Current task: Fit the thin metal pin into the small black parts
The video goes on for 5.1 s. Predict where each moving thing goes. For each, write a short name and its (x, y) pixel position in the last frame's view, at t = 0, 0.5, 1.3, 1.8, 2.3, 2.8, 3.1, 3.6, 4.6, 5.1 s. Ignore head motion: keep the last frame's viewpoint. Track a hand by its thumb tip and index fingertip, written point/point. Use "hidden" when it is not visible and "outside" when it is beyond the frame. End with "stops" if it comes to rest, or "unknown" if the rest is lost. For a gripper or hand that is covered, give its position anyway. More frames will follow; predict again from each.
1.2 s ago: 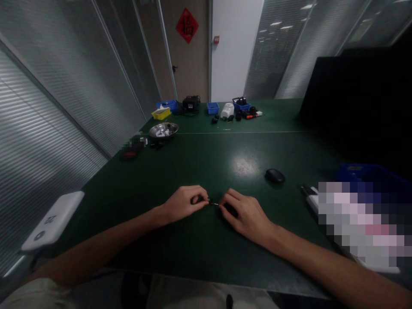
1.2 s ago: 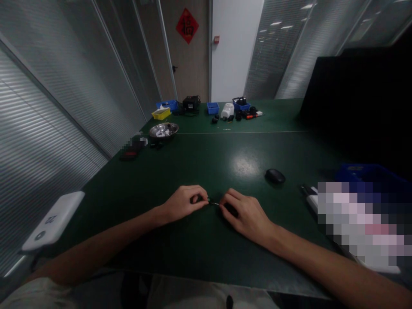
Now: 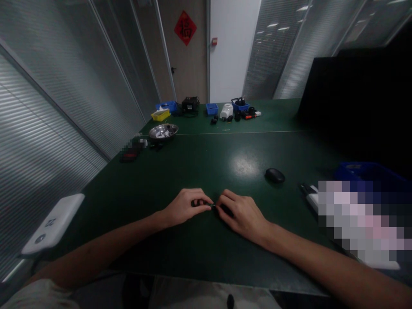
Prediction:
small black part: (207, 204) (207, 204) (206, 200) (206, 202) (186, 176) (136, 159) hidden hidden hidden hidden
left hand: (212, 210)/(214, 205) (211, 209)/(212, 205) (206, 197)/(210, 198) (207, 207)/(213, 202) (185, 182)/(190, 176) (140, 161)/(142, 157) (136, 160)/(138, 157) stops

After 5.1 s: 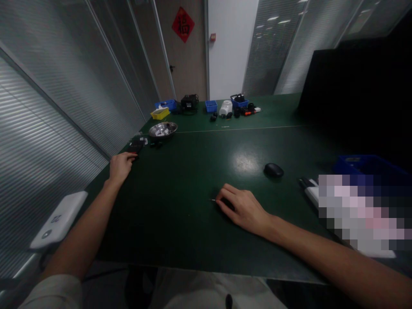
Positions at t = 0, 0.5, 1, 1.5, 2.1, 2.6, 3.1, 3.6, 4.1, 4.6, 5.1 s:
small black part: hidden hidden (134, 157) (142, 155) (206, 197) (205, 199) (205, 199) (206, 199) (207, 200) (207, 200) (206, 195)
left hand: (133, 158)/(139, 156) (133, 158)/(139, 156) (134, 159)/(138, 157) (144, 157)/(145, 155) (205, 202)/(208, 200) (207, 204)/(212, 199) (208, 203)/(211, 200) (209, 205)/(212, 200) (210, 205)/(213, 201) (210, 203)/(213, 199) (207, 195)/(212, 190)

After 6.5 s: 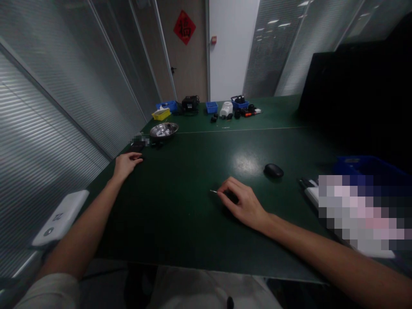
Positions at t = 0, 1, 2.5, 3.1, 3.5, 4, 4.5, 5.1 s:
thin metal pin tool with black handle: (219, 193) (218, 195) (219, 197) (217, 198) (216, 197) (214, 200) (214, 199) (212, 197)
small black part: hidden (139, 155) (206, 197) stops
left hand: (143, 160)/(142, 155) (139, 159)/(143, 157) (207, 201)/(209, 198) stops
right hand: (221, 194)/(220, 196) (220, 196)/(219, 197) (220, 198)/(221, 200) (218, 199)/(219, 201) (217, 199)/(218, 200) (214, 200)/(216, 202) stops

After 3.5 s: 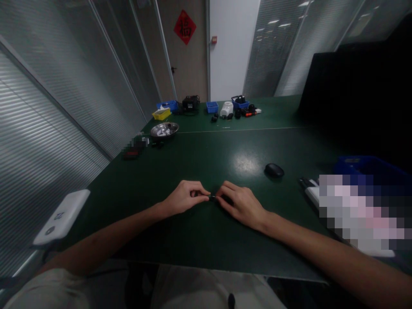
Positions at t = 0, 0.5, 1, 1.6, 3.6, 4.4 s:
thin metal pin tool with black handle: (217, 197) (215, 200) (215, 199) (214, 196) (214, 195) (220, 188)
left hand: (209, 200)/(211, 197) (211, 202)/(212, 198) (211, 202)/(212, 198) (211, 200)/(212, 197) (167, 293)/(176, 294) (203, 189)/(209, 183)
right hand: (219, 199)/(219, 200) (216, 200)/(217, 201) (216, 200)/(217, 201) (216, 197)/(215, 198) (216, 196)/(215, 197) (222, 189)/(220, 191)

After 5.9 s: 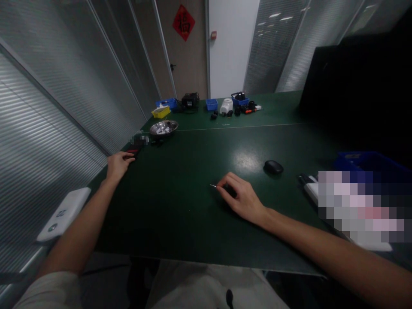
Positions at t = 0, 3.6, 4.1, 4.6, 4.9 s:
left hand: (135, 158)/(134, 156) (208, 194)/(212, 192) stops

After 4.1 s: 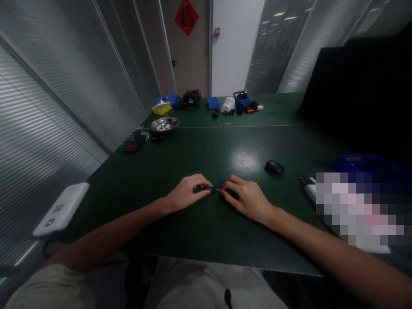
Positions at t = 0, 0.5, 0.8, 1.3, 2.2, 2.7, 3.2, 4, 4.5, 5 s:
small black part: (211, 190) (211, 191) (211, 191) (211, 193) (211, 192) (211, 193) (211, 191) (210, 193) (212, 193) (201, 178)
left hand: (210, 193)/(214, 189) (211, 194)/(214, 191) (211, 195)/(215, 192) (212, 197)/(215, 192) (212, 196)/(216, 192) (211, 196)/(215, 191) (209, 190)/(213, 190) (208, 187)/(212, 188) (208, 194)/(216, 189) (197, 182)/(204, 176)

